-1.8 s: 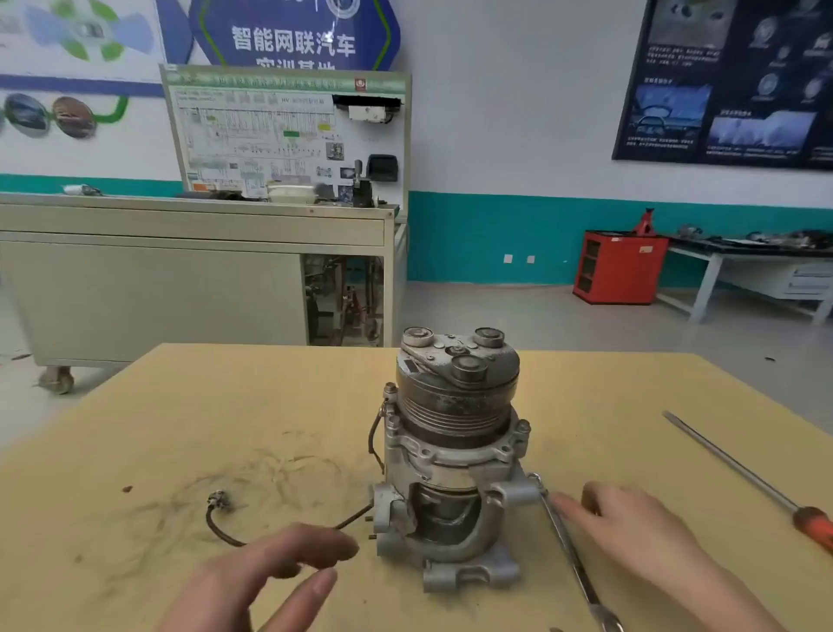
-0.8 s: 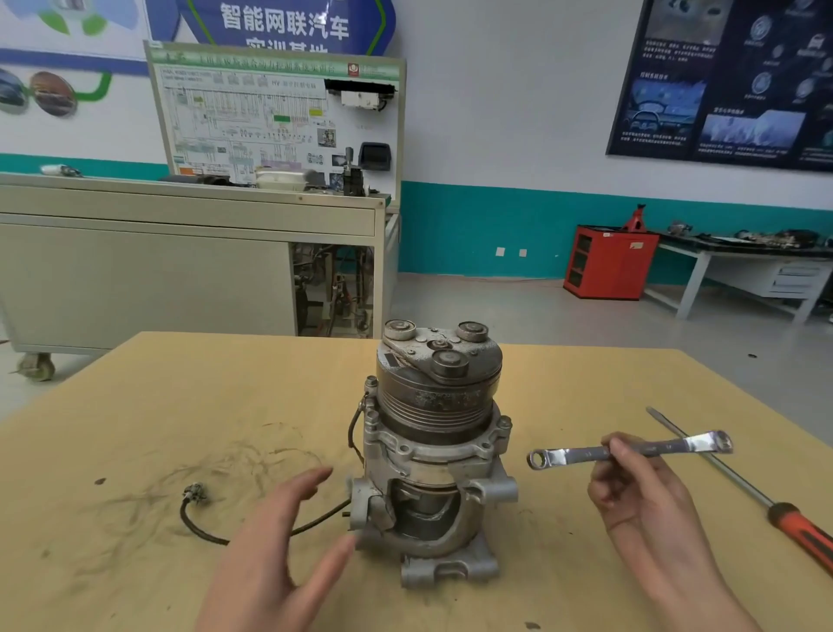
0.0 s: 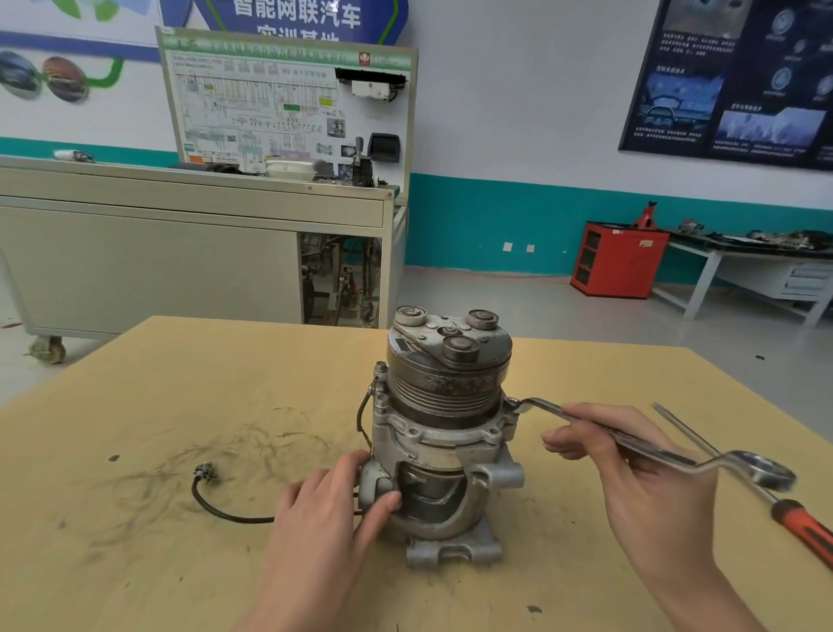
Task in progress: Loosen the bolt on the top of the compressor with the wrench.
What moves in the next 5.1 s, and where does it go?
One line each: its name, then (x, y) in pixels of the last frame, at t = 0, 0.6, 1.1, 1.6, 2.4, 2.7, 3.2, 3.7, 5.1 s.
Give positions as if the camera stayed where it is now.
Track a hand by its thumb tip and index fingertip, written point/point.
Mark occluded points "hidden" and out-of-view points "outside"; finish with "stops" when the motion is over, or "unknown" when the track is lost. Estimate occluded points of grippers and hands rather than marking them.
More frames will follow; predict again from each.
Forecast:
silver double-ended ring wrench: (631, 443) (600, 472) (618, 399) (530, 373) (512, 515) (600, 422) (567, 365) (553, 514) (580, 450)
grey metal compressor with pulley: (444, 437) (442, 435) (438, 433) (422, 431) (423, 434) (421, 431) (421, 434) stops
left hand: (390, 497)/(377, 432) (393, 478)/(376, 439) (378, 476)/(370, 433) (350, 454)/(350, 403) (347, 457)/(351, 423) (350, 459)/(355, 427) (347, 463)/(355, 431) (348, 467)/(356, 444) (351, 479)/(365, 459)
right hand: (589, 413)/(566, 409) (541, 440)/(539, 425) (606, 394)/(578, 397) (532, 362)/(520, 352) (484, 489)/(484, 458) (594, 408)/(569, 414) (584, 342)/(551, 355) (518, 490)/(505, 452) (545, 428)/(513, 416)

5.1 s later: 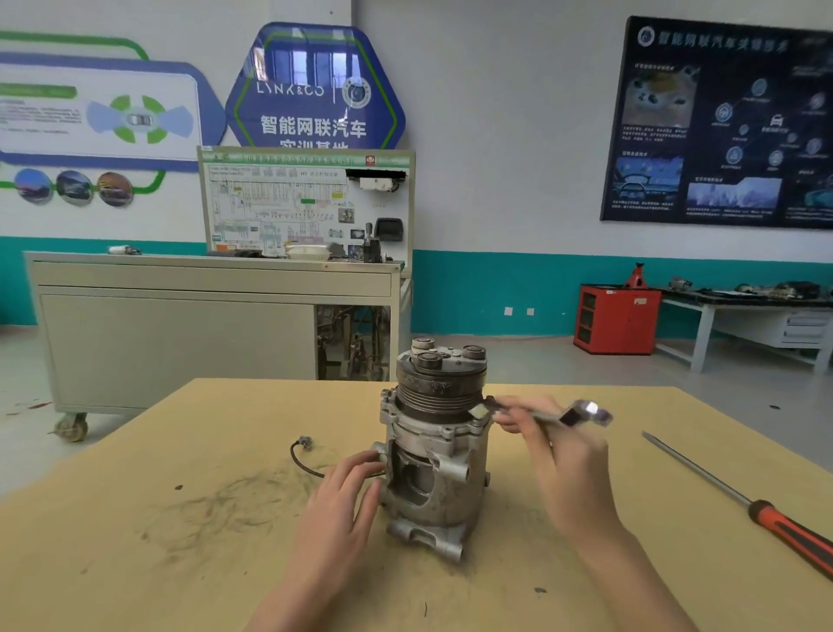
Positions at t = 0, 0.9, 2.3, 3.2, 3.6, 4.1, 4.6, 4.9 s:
silver double-ended ring wrench: (539, 414) (507, 457) (553, 387) (408, 468) (533, 429) (515, 395) (427, 463) (498, 458)
left hand: (381, 480)/(391, 466) (386, 461)/(382, 430) (403, 443)/(360, 401) (441, 471)/(374, 390) (437, 471)/(375, 398) stops
right hand: (515, 401)/(498, 406) (481, 442)/(483, 434) (558, 368)/(525, 379) (410, 450)/(414, 442) (531, 412)/(505, 416) (519, 369)/(489, 388) (412, 453)/(422, 440) (477, 424)/(452, 446)

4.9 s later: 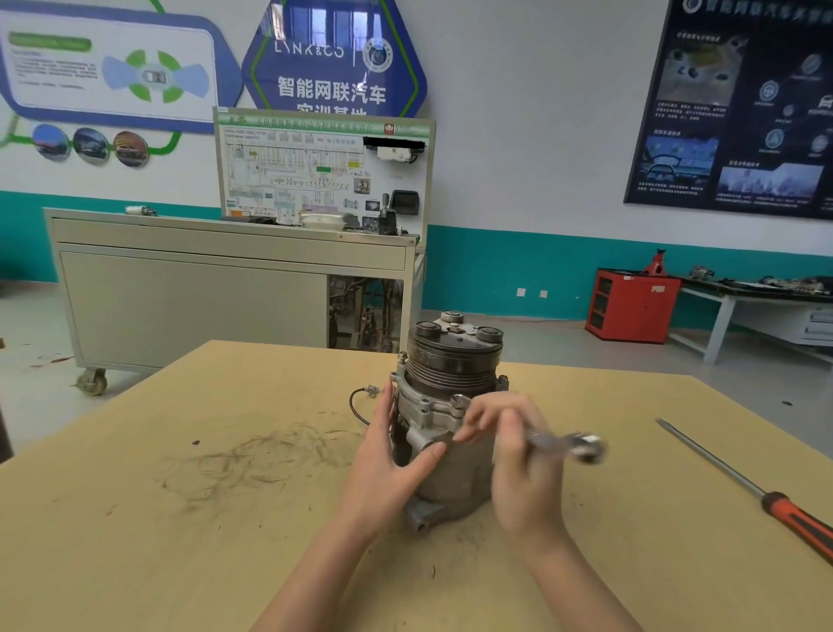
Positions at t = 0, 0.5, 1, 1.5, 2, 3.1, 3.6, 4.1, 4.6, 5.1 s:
silver double-ended ring wrench: (519, 431) (541, 362) (505, 412) (550, 414) (550, 369) (522, 397) (550, 405) (531, 392) (420, 447) (507, 426)
right hand: (500, 397)/(472, 418) (559, 334)/(522, 355) (472, 396)/(467, 389) (524, 396)/(511, 391) (553, 350)/(515, 365) (486, 387)/(474, 384) (529, 390)/(511, 390) (501, 376)/(484, 377) (425, 425)/(428, 416) (474, 402)/(463, 403)

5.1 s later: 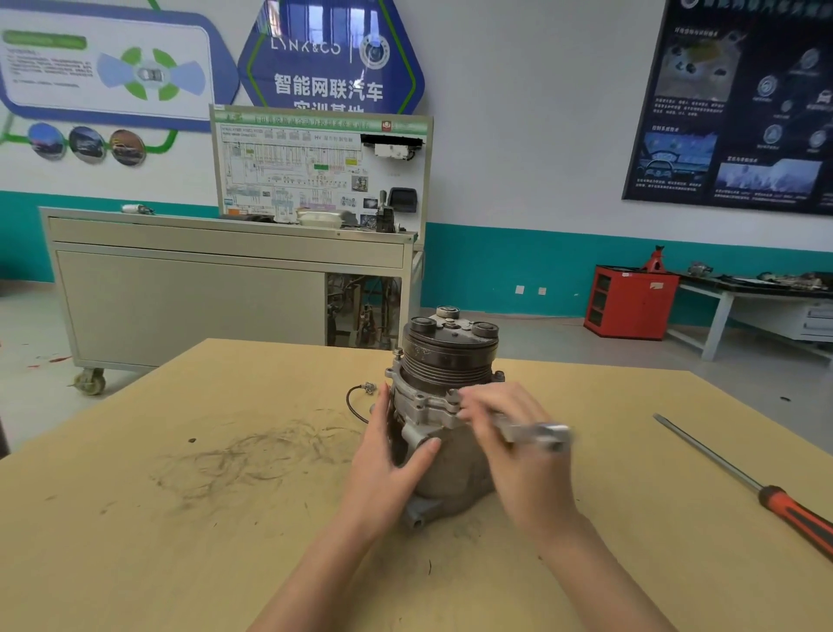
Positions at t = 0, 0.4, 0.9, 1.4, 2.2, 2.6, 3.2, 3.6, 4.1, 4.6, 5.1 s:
silver double-ended ring wrench: (502, 421) (527, 379) (511, 379) (409, 414) (541, 377) (541, 360) (398, 415) (544, 396) (547, 346) (408, 398) (543, 402)
left hand: (441, 436)/(386, 375) (441, 437)/(390, 375) (440, 435)/(389, 375) (439, 443)/(415, 382) (441, 439)/(389, 376) (443, 438)/(387, 376) (436, 441)/(400, 395) (439, 436)/(386, 375) (440, 437)/(387, 377) (441, 435)/(411, 394) (440, 438)/(389, 378)
right hand: (469, 397)/(458, 398) (524, 368)/(506, 370) (479, 370)/(482, 371) (434, 407)/(424, 398) (524, 363)/(499, 374) (541, 341)/(515, 357) (416, 407)/(419, 405) (519, 376)/(498, 378) (531, 329)/(509, 344) (410, 390)/(426, 392) (514, 380)/(491, 388)

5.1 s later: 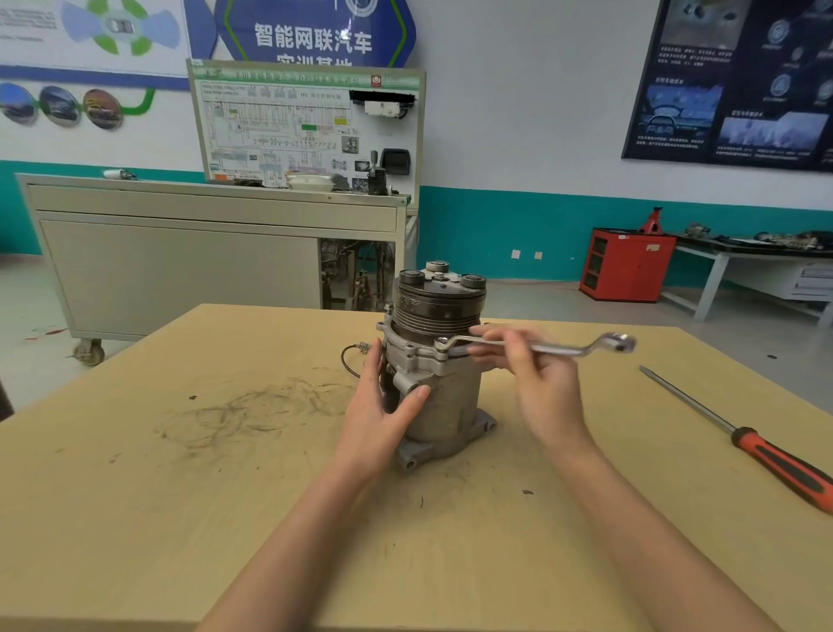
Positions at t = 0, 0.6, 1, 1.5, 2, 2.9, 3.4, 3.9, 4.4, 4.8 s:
silver double-ended ring wrench: (527, 345) (546, 289) (450, 315) (451, 354) (530, 310) (405, 371) (515, 322) (437, 299) (434, 365) (513, 326)
right hand: (499, 326)/(477, 334) (545, 265)/(509, 290) (418, 320)/(445, 325) (438, 339)/(433, 342) (532, 293)/(508, 305) (410, 350)/(414, 343) (518, 309)/(496, 314) (414, 306)/(439, 314) (422, 349)/(423, 345) (513, 314)/(498, 318)

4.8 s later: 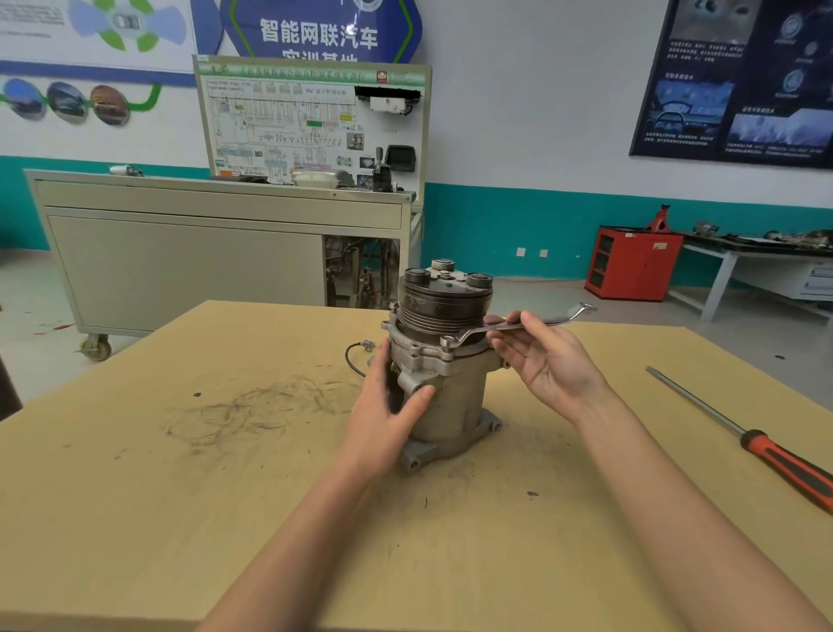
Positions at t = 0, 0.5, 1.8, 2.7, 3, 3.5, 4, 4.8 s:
silver double-ended ring wrench: (519, 326) (493, 294) (528, 274) (540, 324) (531, 313) (416, 313) (529, 349) (476, 289)
right hand: (519, 314)/(504, 318) (464, 303)/(468, 304) (497, 275)/(490, 281) (520, 317)/(500, 320) (526, 302)/(507, 310) (412, 315)/(430, 316) (499, 334)/(482, 331) (457, 293)/(461, 299)

